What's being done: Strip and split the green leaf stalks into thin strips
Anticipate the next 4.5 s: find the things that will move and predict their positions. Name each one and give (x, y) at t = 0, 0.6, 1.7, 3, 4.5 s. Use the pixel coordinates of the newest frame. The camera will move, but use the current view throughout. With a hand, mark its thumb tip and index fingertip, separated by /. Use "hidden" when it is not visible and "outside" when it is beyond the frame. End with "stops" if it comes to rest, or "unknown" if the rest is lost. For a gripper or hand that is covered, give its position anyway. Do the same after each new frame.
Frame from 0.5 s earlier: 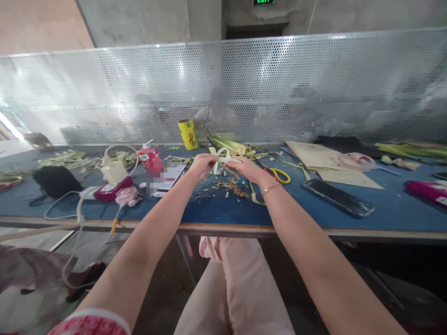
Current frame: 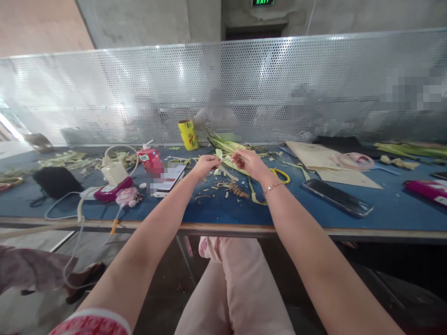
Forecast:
left hand: (220, 164)/(216, 168) (228, 169)/(231, 169) (229, 161)/(227, 173) (231, 167)/(228, 176) (224, 174)/(228, 167)
right hand: (235, 148)/(234, 158) (228, 158)/(222, 158) unknown

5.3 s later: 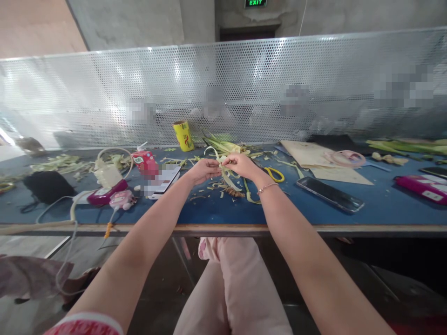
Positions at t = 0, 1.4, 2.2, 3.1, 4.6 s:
pale green leaf strips being woven: (223, 166) (223, 155) (222, 153) (228, 161) (227, 164)
left hand: (223, 171)/(222, 166) (219, 158)/(214, 152) (220, 159)/(216, 153) (222, 175)/(223, 164) unknown
right hand: (225, 166)/(222, 166) (233, 146)/(225, 155) (220, 156)/(220, 152) (238, 147)/(235, 142) (241, 143)/(234, 139)

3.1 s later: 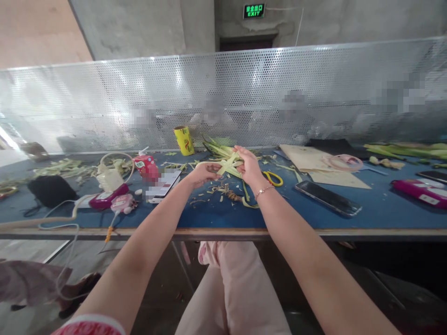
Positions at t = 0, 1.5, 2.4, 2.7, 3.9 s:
pale green leaf strips being woven: (228, 166) (227, 168) (214, 169) (213, 170) (217, 165)
right hand: (237, 151)/(235, 147) (241, 148)/(234, 144) (214, 160)/(212, 160) (212, 163)/(211, 162) (221, 160)/(220, 150)

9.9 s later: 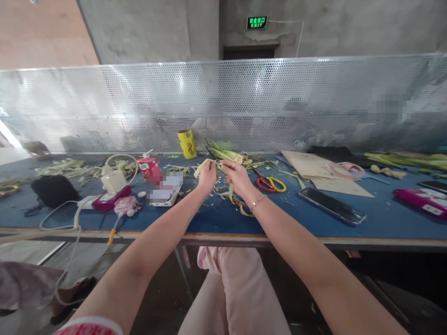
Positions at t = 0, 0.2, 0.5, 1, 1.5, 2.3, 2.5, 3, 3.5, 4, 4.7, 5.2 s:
pale green leaf strips being woven: (219, 169) (222, 169) (223, 169) (224, 170) (224, 170) (229, 173) (228, 172) (226, 171) (228, 171) (229, 175) (225, 174) (218, 176)
left hand: (215, 161)/(216, 166) (218, 162)/(215, 168) (218, 162)/(215, 167) (218, 160)/(212, 165) (218, 161)/(212, 166) (222, 163)/(215, 167) (223, 164)/(216, 167) (218, 162)/(214, 165) (224, 165)/(222, 169) (231, 180)/(225, 183) (227, 177)/(227, 178) (221, 173)/(220, 172)
right hand: (221, 166)/(221, 162) (223, 165)/(224, 161) (225, 163)/(227, 160) (225, 163)/(227, 160) (227, 166)/(226, 155) (236, 161)/(236, 150) (236, 161)/(238, 151) (231, 167)/(232, 158) (233, 172)/(231, 164) (230, 173)/(229, 166) (224, 171)/(226, 172) (225, 181)/(216, 173)

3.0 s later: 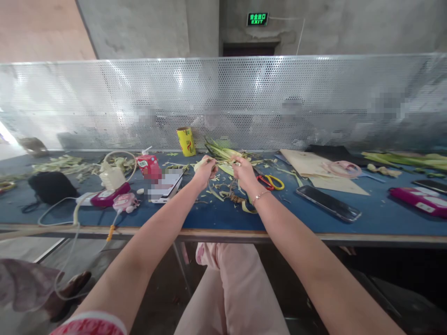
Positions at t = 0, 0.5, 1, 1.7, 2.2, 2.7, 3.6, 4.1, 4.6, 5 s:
pale green leaf strips being woven: (225, 168) (227, 169) (228, 172) (224, 172) (217, 174) (213, 179) (228, 165) (223, 168) stops
left hand: (217, 160)/(213, 163) (223, 163)/(221, 167) (229, 178)/(224, 180) (226, 174)/(226, 176) (220, 170)/(219, 170) unknown
right hand: (230, 165)/(231, 156) (232, 170)/(230, 162) (229, 171)/(228, 163) (223, 168)/(225, 170) (224, 178)/(215, 171) (212, 185)/(210, 186) (229, 156)/(228, 166) (225, 167)/(227, 173) (226, 163)/(232, 168) (229, 160)/(227, 168)

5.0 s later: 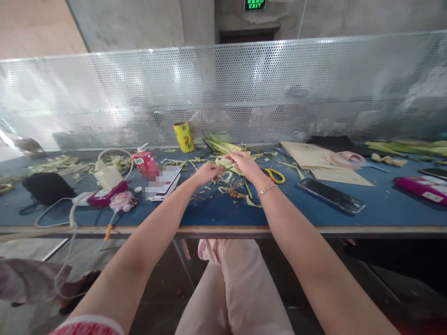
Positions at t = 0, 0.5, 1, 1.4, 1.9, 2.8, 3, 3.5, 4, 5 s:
left hand: (226, 169)/(219, 177) (220, 164)/(217, 170) (219, 159)/(216, 165) (221, 158)/(217, 166) (220, 156)/(216, 164) (225, 173)/(219, 171) (226, 175)/(221, 171) (225, 173)/(219, 167) (225, 170)/(219, 166) (221, 164)/(220, 163)
right hand: (227, 154)/(225, 162) (229, 158)/(230, 165) (226, 172)/(227, 174) (224, 166)/(224, 165) (228, 157)/(231, 158) (221, 158)/(219, 159) (219, 159)/(221, 165) (224, 155)/(232, 159) unknown

